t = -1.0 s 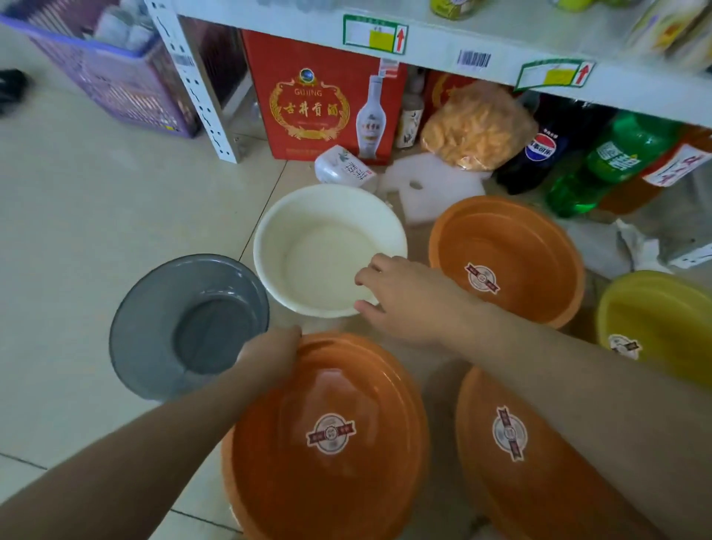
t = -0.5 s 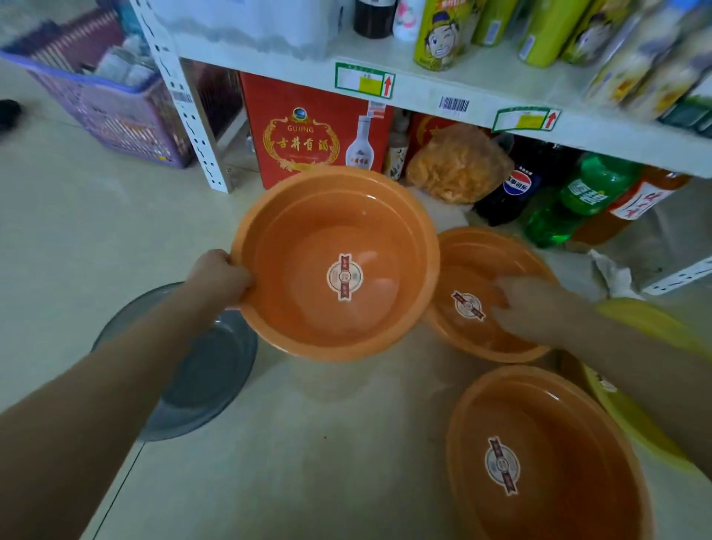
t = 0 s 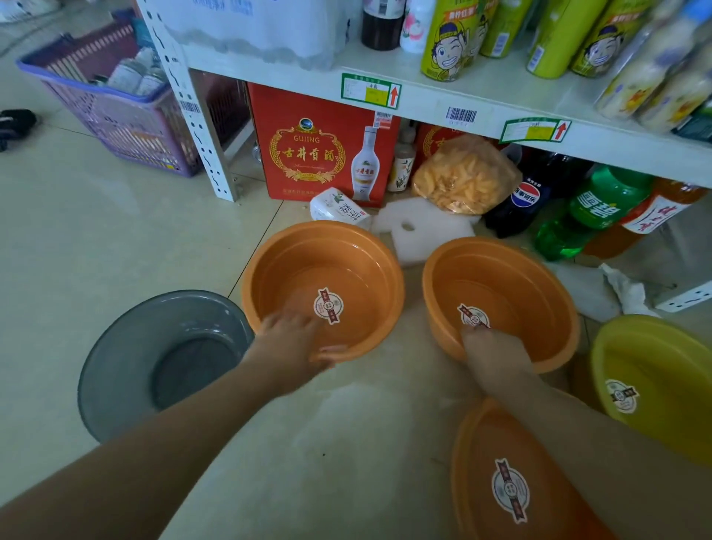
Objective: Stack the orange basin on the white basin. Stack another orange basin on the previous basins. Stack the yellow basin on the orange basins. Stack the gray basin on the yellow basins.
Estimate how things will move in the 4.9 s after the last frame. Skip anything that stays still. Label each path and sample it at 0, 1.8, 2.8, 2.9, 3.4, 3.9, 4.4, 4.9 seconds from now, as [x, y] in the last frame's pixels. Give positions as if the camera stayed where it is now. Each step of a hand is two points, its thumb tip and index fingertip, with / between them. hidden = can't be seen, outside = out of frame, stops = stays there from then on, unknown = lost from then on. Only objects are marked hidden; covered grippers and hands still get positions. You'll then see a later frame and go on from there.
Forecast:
orange plastic basin: [501, 303] [298, 340] hidden hidden hidden hidden hidden hidden
orange plastic basin: [536, 488] [409, 431] [355, 363] [359, 365] [340, 386] hidden hidden hidden
yellow plastic basin: [659, 385] [659, 385] [673, 400] [662, 396] [389, 271] [352, 373] [362, 386] [362, 386]
translucent gray basin: [167, 367] [167, 367] [167, 367] [167, 367] [167, 367] [170, 359] [369, 319] [359, 369]
right hand: [483, 343]/[468, 339] [444, 317]/[444, 316] [596, 409]/[603, 398] [594, 394]/[596, 389] [385, 361]/[376, 356] [337, 481]/[352, 442] [495, 267]/[483, 276] [397, 335]/[411, 297]

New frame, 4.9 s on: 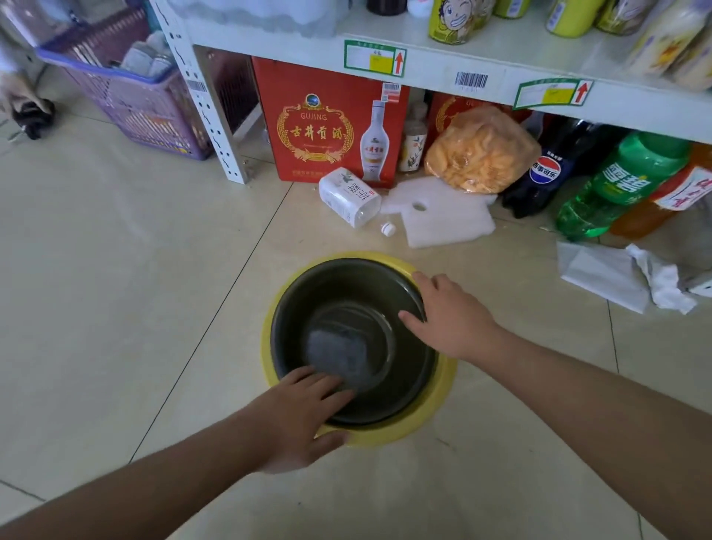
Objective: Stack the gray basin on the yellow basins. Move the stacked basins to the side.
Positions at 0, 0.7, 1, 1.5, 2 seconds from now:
yellow plastic basin: [359, 349] [365, 348] [355, 305] [217, 258] [95, 172]
translucent gray basin: [354, 340] [359, 347] [343, 311] [245, 288] [194, 226]
left hand: [353, 433]/[361, 385] [292, 334]/[279, 348] [272, 299]/[265, 319] [136, 266]/[138, 290] [43, 189]/[66, 220]
right hand: [401, 312]/[417, 275] [415, 325]/[430, 321] [404, 274]/[416, 274] [284, 220]/[297, 228] [202, 179]/[203, 182]

